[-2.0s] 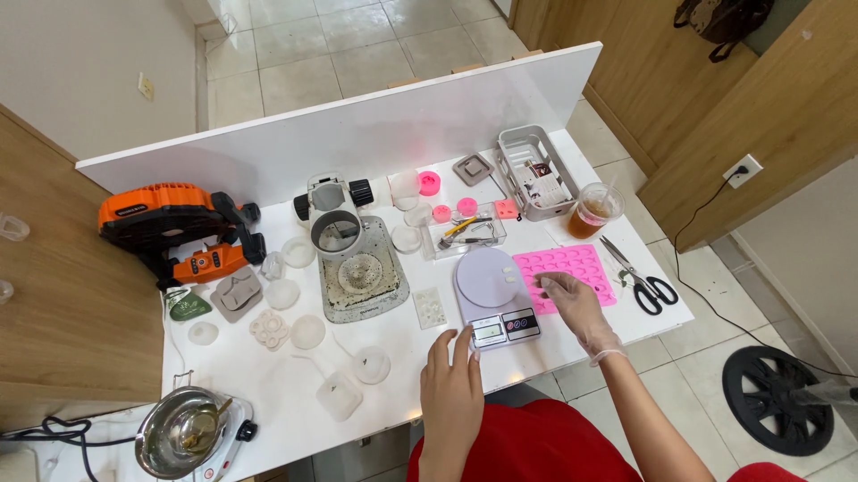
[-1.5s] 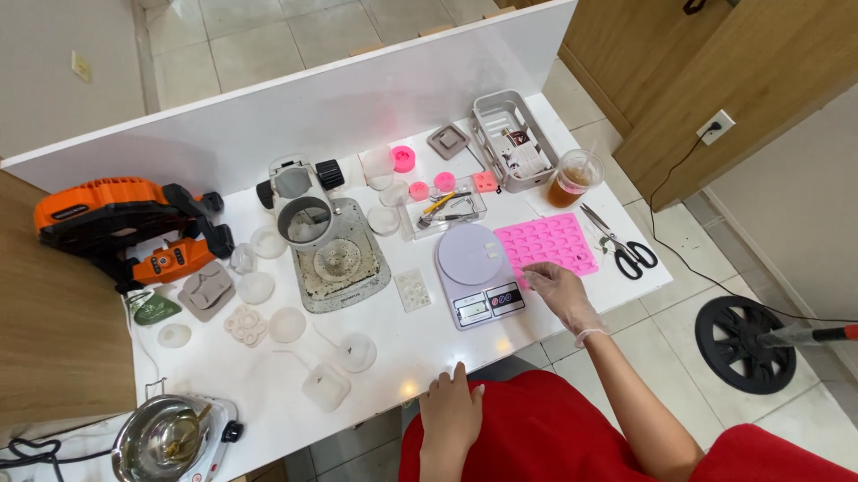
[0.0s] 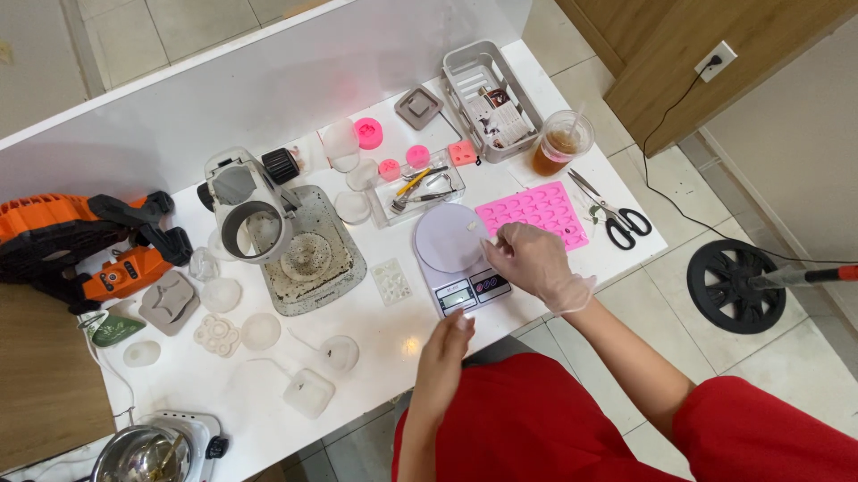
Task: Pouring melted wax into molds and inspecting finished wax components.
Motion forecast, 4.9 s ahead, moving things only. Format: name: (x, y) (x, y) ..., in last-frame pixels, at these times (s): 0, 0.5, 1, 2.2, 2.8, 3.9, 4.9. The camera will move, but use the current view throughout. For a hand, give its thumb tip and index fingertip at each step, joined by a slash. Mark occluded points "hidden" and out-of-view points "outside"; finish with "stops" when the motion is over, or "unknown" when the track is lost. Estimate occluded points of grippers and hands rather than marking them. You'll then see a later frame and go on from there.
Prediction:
white twisted wax piece: (492, 241) (504, 303) (513, 266) (441, 267) (445, 266) (441, 261) (487, 281)
white twisted wax piece: (473, 225) (473, 225) hidden hidden hidden (469, 250) (504, 267)
left hand: (461, 327)/(465, 313) (468, 289)/(501, 281) (536, 287)/(504, 225) (426, 268)/(440, 250) (431, 268)/(446, 248) (404, 281)/(428, 222) (476, 306)/(475, 237)
right hand: (489, 249)/(503, 250) (489, 307)/(526, 292) (569, 261)/(572, 267) (453, 227)/(475, 222) (475, 222)/(484, 225) (453, 275)/(470, 227) (498, 291)/(503, 242)

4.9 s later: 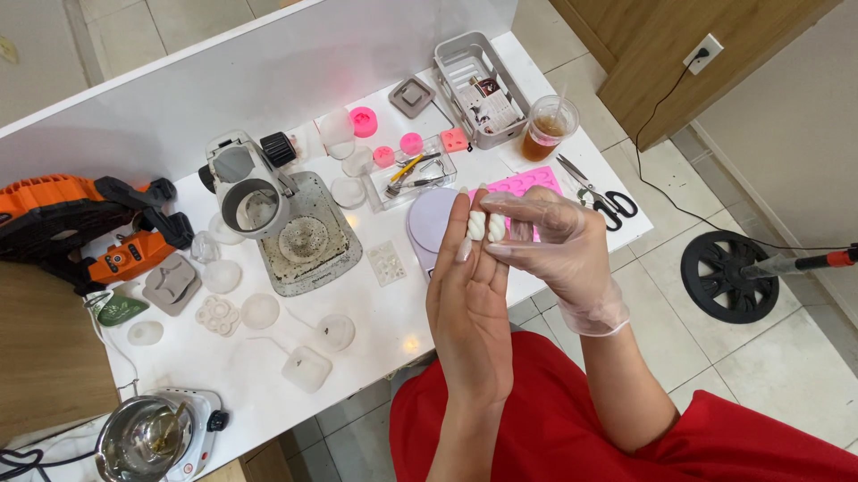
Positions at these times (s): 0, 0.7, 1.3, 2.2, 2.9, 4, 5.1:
white twisted wax piece: (476, 225) (504, 241) (502, 227) (553, 210) (568, 214) (586, 240) (551, 210)
white twisted wax piece: (496, 228) (535, 249) (521, 235) (578, 234) (607, 236) (644, 200) (600, 199)
left hand: (468, 254)/(468, 196) (505, 261)/(500, 204) (489, 253)/(487, 193) (528, 244)/(524, 173) (559, 242)/(569, 186) (611, 260)/(604, 216) (570, 225)/(567, 189)
right hand: (491, 251)/(495, 204) (513, 270)/(538, 228) (506, 263)/(529, 211) (564, 251)/(585, 210) (592, 249)/(607, 220) (631, 215)/(654, 188) (592, 209)/(607, 192)

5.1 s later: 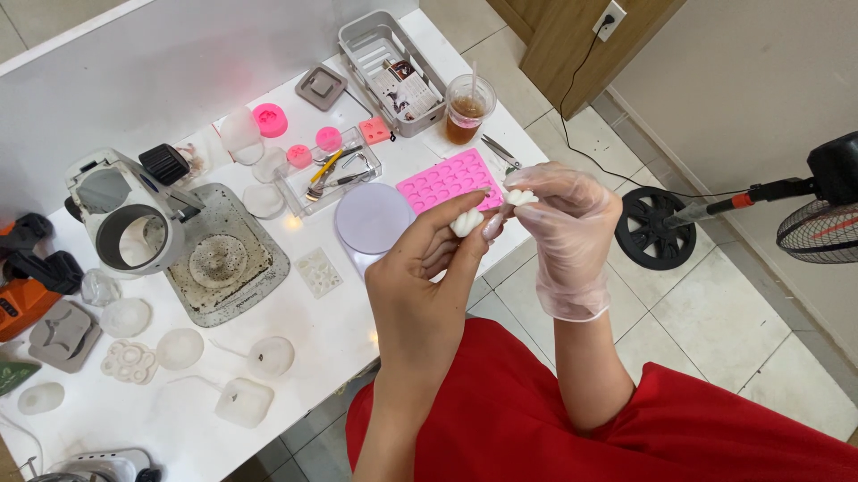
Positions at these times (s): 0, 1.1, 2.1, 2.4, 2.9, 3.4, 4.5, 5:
white twisted wax piece: (466, 222) (288, 236) (254, 183) (259, 206) (264, 306) (232, 464) outside hidden
white twisted wax piece: (520, 198) (364, 170) (310, 121) (315, 160) (308, 270) (251, 427) hidden hidden
left hand: (488, 237)/(481, 197) (332, 238)/(304, 192) (290, 205)/(286, 156) (297, 226)/(292, 182) (290, 324)/(282, 280) (241, 468)/(238, 442) outside outside
right hand: (514, 210)/(526, 191) (393, 157)/(380, 154) (334, 99)/(316, 117) (344, 159)/(324, 143) (325, 286)/(323, 259) (261, 428)/(253, 416) outside (123, 477)/(113, 466)

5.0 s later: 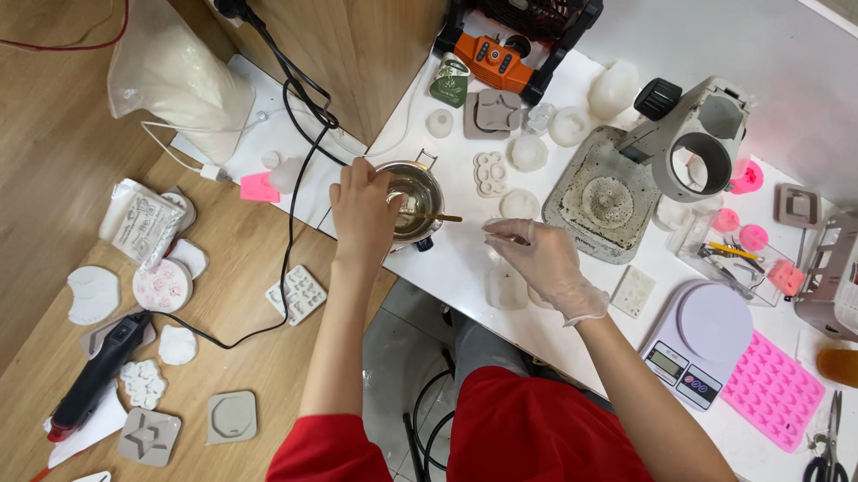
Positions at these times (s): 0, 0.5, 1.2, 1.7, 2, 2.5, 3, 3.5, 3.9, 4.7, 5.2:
small gold spoon: (432, 217) (420, 211) (424, 211) (434, 215) (436, 214) (439, 214) (434, 209) (422, 211) (423, 208) (427, 213) (404, 210)
left hand: (400, 201)/(390, 188) (335, 320)/(329, 312) (398, 292)/(402, 292) (427, 238)/(417, 238) (431, 237)/(421, 240) (434, 233)/(418, 239) (464, 325)/(458, 323) (389, 331)/(381, 323) (342, 312)/(336, 299) (336, 254)/(351, 259) (324, 252)/(338, 254)
right hand: (493, 247)/(489, 232) (449, 222)/(449, 204) (437, 197)/(426, 196) (457, 205)/(446, 206) (459, 203)/(448, 204) (463, 206)/(451, 206) (460, 200)/(447, 200) (454, 194)/(445, 198) (456, 194)/(447, 198) (452, 200)/(446, 201) (432, 193)/(423, 204)

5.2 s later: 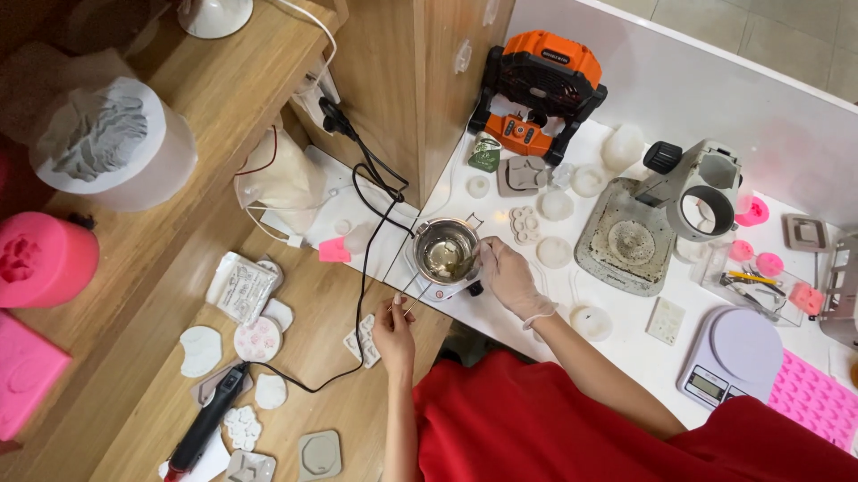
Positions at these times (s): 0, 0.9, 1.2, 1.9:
small gold spoon: (464, 260) (467, 241) (462, 251) (466, 253)

